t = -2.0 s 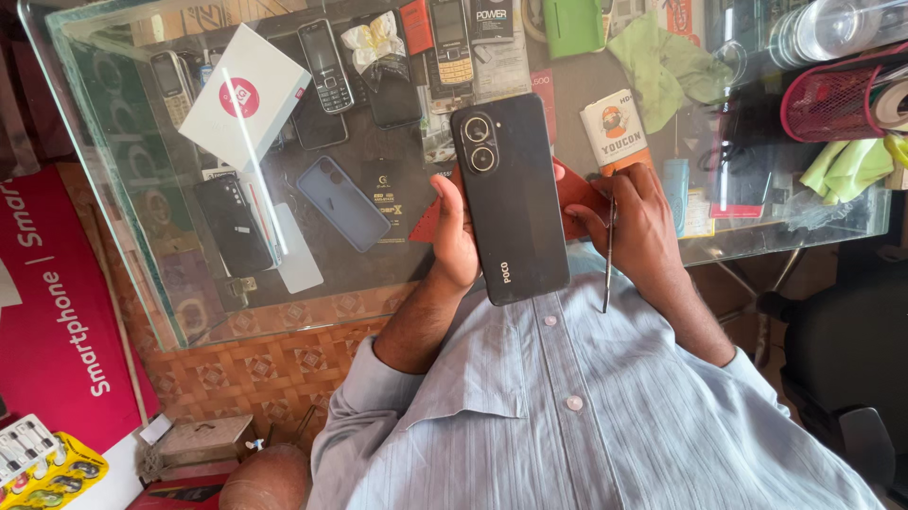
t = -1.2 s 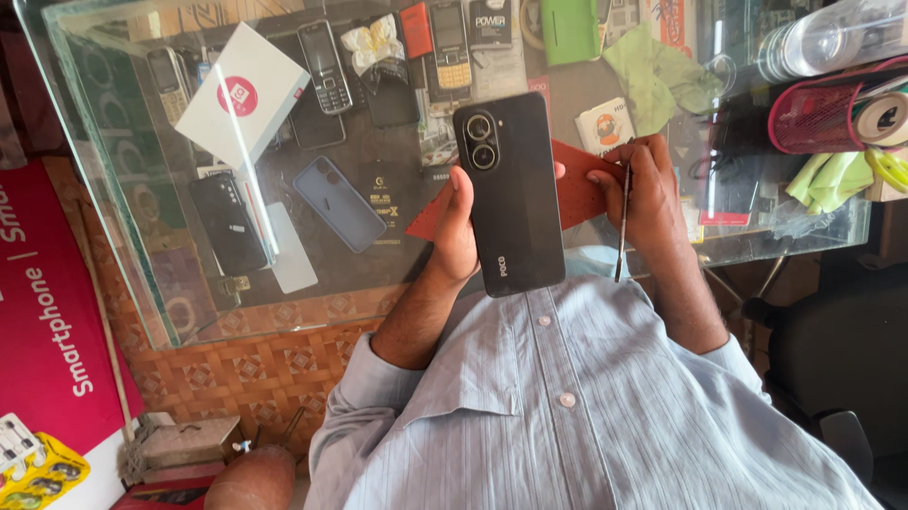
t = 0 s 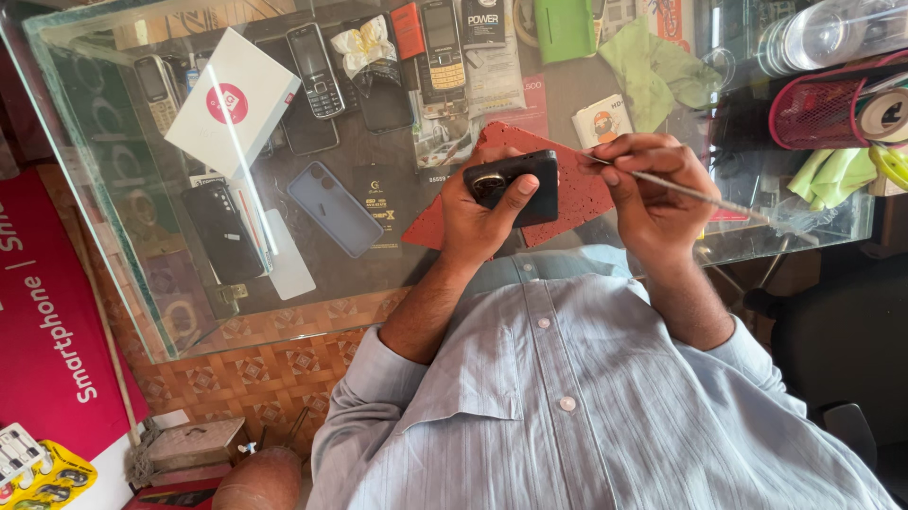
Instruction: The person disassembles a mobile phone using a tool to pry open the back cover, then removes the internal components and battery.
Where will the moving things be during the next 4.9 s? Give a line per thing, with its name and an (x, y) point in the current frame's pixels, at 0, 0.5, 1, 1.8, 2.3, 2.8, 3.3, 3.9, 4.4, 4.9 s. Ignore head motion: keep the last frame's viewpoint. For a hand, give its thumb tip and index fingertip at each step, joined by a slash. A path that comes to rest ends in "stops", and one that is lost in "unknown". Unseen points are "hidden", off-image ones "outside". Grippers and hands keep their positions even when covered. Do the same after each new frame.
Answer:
black smartphone body: (514, 187) (524, 182) (527, 178) (534, 182) (504, 180) (518, 178) (517, 177) (525, 181) stops
dark phone back cover: (515, 194) (527, 191) (529, 187) (538, 192) (508, 190) (522, 192) (522, 191) (529, 192) stops
thin metal pry tool: (670, 186) (696, 211) (648, 244) (725, 137) (654, 174) (682, 203) (675, 207) (681, 237) (714, 129) (665, 117)
left hand: (534, 181)/(525, 163) (542, 180)/(528, 179) (546, 183)/(520, 185) (557, 187)/(524, 190) (506, 157)/(486, 156) (535, 165)/(522, 158) (537, 162)/(524, 157) (547, 173)/(524, 174) (559, 182)/(532, 182) (517, 160)/(527, 159)
right hand: (611, 165)/(624, 161) (602, 176)/(629, 175) (589, 160)/(608, 191) (601, 159)/(633, 163) (602, 162)/(606, 155) (605, 173)/(626, 172) (599, 173)/(621, 172) (582, 166)/(614, 182) (597, 155)/(632, 149) (596, 149)/(610, 150)

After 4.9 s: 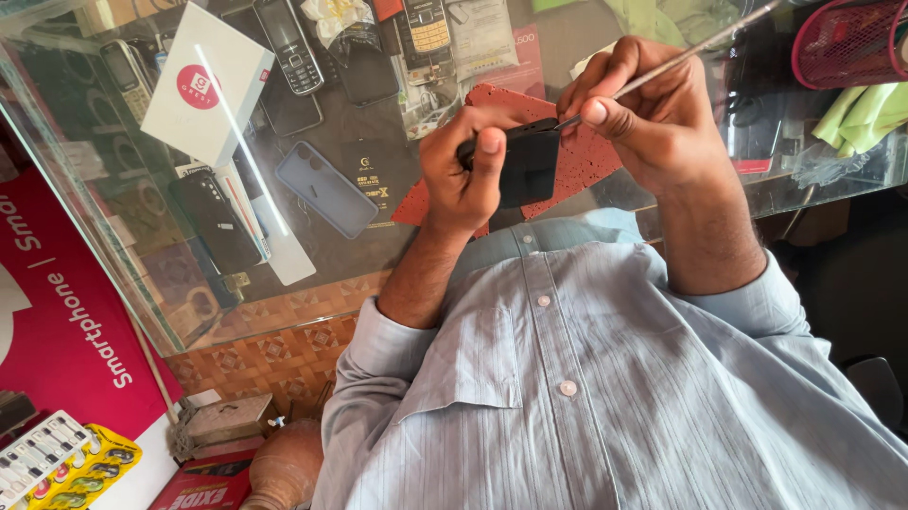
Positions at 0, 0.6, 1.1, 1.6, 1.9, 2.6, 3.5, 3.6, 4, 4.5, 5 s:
black smartphone body: (516, 156) (513, 143) (531, 150) (528, 207) (489, 180) (484, 160) (535, 118) (533, 118) (530, 116) (528, 113) (534, 118)
dark phone back cover: (519, 169) (525, 174) (535, 167) (528, 211) (489, 183) (484, 162) (540, 132) stops
thin metal pry tool: (664, 67) (643, 58) (698, 88) (636, 199) (686, 154) (562, 149) (718, 165) (714, 163) (715, 175) (700, 186) (700, 193)
torn red rubber mat: (522, 159) (522, 159) (522, 159) (522, 159) (522, 159) (507, 194) (556, 204) stops
left hand: (501, 130)/(513, 127) (567, 147)/(528, 122) (568, 146)/(519, 141) (550, 199)/(509, 197) (460, 202)/(441, 167) (475, 127)/(450, 125) (579, 111)/(554, 87) (579, 109)/(553, 93) (577, 111)/(550, 92) (577, 112)/(549, 90) (576, 116)/(559, 95)
right hand: (586, 111)/(604, 111) (565, 103)/(581, 103) (562, 136)/(586, 126) (554, 206)/(585, 196) (605, 113)/(619, 107) (542, 132)/(535, 108) (636, 133)/(658, 123) (633, 133)/(651, 123) (633, 141)/(652, 134) (624, 139)/(642, 140) (622, 148)/(643, 148)

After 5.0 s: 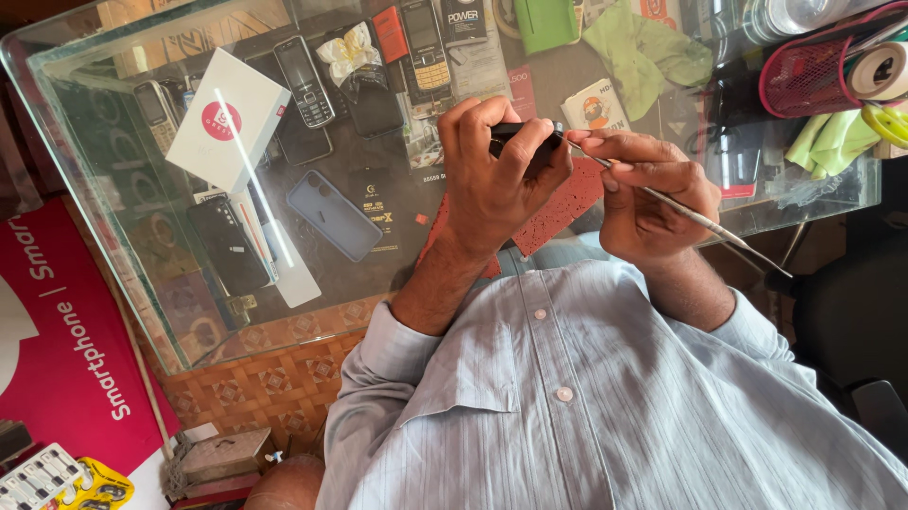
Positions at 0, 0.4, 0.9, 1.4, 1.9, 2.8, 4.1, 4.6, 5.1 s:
black smartphone body: (525, 142) (524, 141) (527, 141) (521, 139) (524, 144) (504, 142) (490, 136) (499, 134) (489, 125)
dark phone back cover: (532, 156) (531, 155) (531, 155) (525, 156) (518, 156) (498, 151) (478, 147) (486, 145) (477, 135)
thin metal pry tool: (675, 204) (674, 207) (666, 179) (696, 87) (619, 110) (629, 120) (622, 147) (619, 145) (614, 138)
left hand: (564, 140)/(545, 120) (564, 136)/(542, 119) (559, 140)/(539, 119) (561, 137)/(538, 120) (544, 138)/(518, 128) (519, 127)/(496, 124) (493, 142)/(469, 121) (498, 140)/(479, 116) (499, 147)/(461, 99)
right hand: (604, 165)/(622, 165) (604, 164)/(620, 164) (602, 151)/(621, 156) (607, 112)/(627, 115) (580, 120)/(592, 116) (564, 133)/(579, 126) (556, 164)/(562, 160) stops

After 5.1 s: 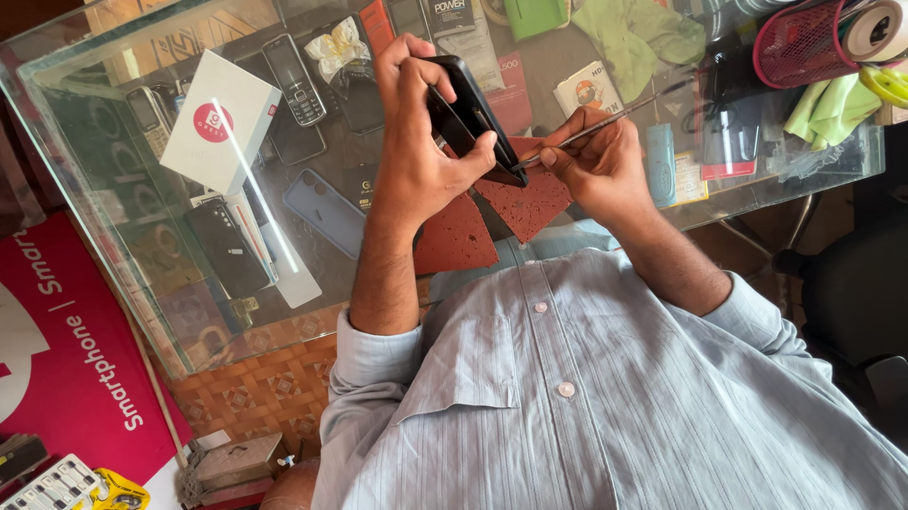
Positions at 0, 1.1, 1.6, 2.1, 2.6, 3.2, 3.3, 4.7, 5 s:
black smartphone body: (475, 116) (458, 115) (446, 116) (462, 139) (460, 132) (462, 145) (463, 144) (456, 151) (455, 151)
dark phone back cover: (464, 127) (447, 128) (435, 128) (459, 151) (461, 145) (463, 153) (463, 153) (462, 164) (458, 160)
thin metal pry tool: (604, 123) (591, 193) (593, 138) (644, 154) (633, 129) (632, 124) (632, 125) (607, 153) (602, 148)
left hand: (487, 138)/(444, 92) (464, 131)/(417, 85) (444, 130)/(393, 86) (452, 145)/(404, 144) (444, 133)/(420, 138) (525, 175)/(496, 150) (510, 164)/(496, 152) (500, 172)/(496, 170) (492, 158)/(500, 155)
right hand: (543, 153)/(548, 151) (545, 185)/(549, 184) (544, 154)/(551, 147) (574, 152)/(585, 144) (573, 132)/(585, 133) (583, 131)/(586, 130) (583, 129)/(586, 129) (545, 157)/(552, 149) (552, 148)/(560, 141)

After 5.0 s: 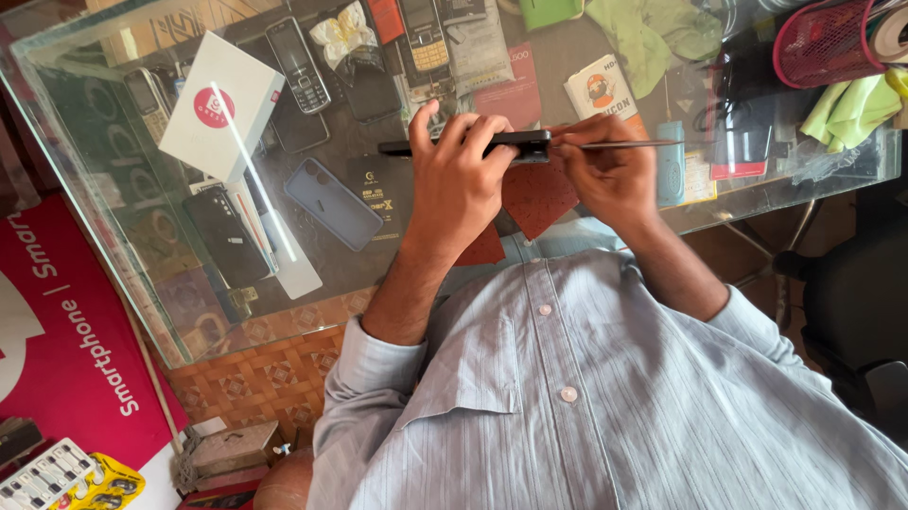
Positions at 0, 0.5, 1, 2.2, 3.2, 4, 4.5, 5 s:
black smartphone body: (465, 143) (534, 133) (535, 143) (535, 138) (536, 136) (488, 127) (477, 121) (486, 125)
dark phone back cover: (468, 153) (531, 163) (540, 167) (526, 157) (524, 154) (484, 151) (474, 144) (490, 158)
thin metal pry tool: (616, 144) (718, 165) (708, 179) (698, 162) (698, 161) (628, 159) (619, 151) (652, 174)
left hand: (503, 152)/(511, 149) (564, 184)/(539, 137) (592, 158)/(535, 147) (585, 148)/(549, 151) (580, 152)/(547, 151) (506, 126)/(486, 131) (508, 124)/(476, 133) (538, 145)/(501, 141)
right hand: (564, 143)/(573, 136) (603, 145)/(622, 138) (590, 159)/(609, 156) (606, 151)/(629, 153) (601, 155)/(616, 155) (559, 143)/(569, 142) (600, 131)/(585, 143) (580, 163)/(586, 159)

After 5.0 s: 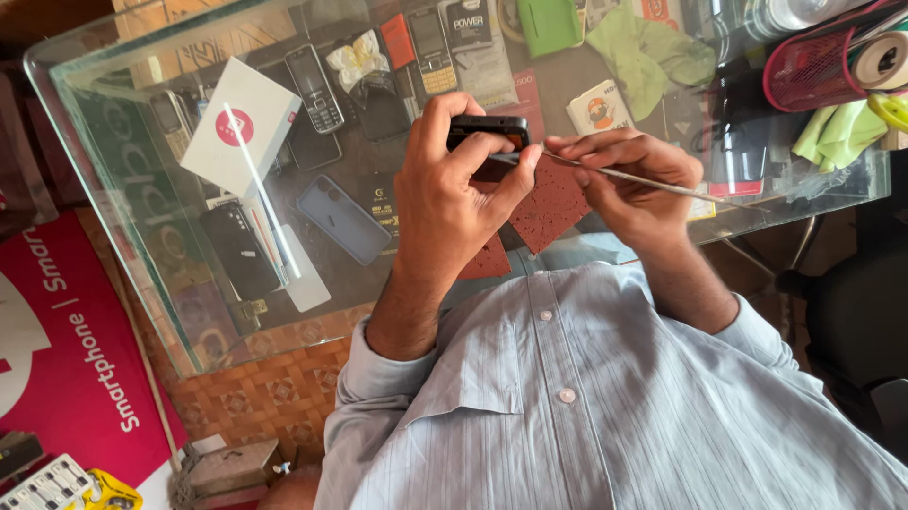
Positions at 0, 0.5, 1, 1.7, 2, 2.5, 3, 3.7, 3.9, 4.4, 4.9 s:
black smartphone body: (490, 133) (501, 156) (522, 185) (525, 197) (524, 192) (497, 181) (561, 156) (584, 125) (600, 113) (631, 101) (617, 120)
dark phone back cover: (492, 164) (503, 187) (522, 217) (515, 234) (512, 232) (488, 221) (522, 226) (422, 179) (379, 178) (335, 171) (362, 164)
thin metal pry tool: (647, 181) (637, 192) (626, 211) (612, 214) (613, 212) (614, 169) (615, 181) (695, 116) (707, 106) (744, 110) (741, 119)
left hand: (538, 153)/(504, 149) (513, 193)/(510, 176) (518, 221)/(521, 209) (506, 253)/(516, 238) (501, 245)/(511, 237) (491, 244)/(496, 223) (585, 250)/(504, 193) (421, 193)/(407, 174) (383, 194)/(355, 177) (318, 178)/(306, 165) (369, 166)/(323, 151)
right hand: (579, 171)/(584, 167) (563, 181)/(573, 183) (562, 204)/(576, 210) (556, 207)/(572, 210) (547, 204)/(566, 208) (589, 173)/(578, 176) (599, 165)/(620, 171) (659, 129)/(647, 148) (668, 123)/(651, 144) (703, 122)/(679, 138) (689, 139)/(669, 154)

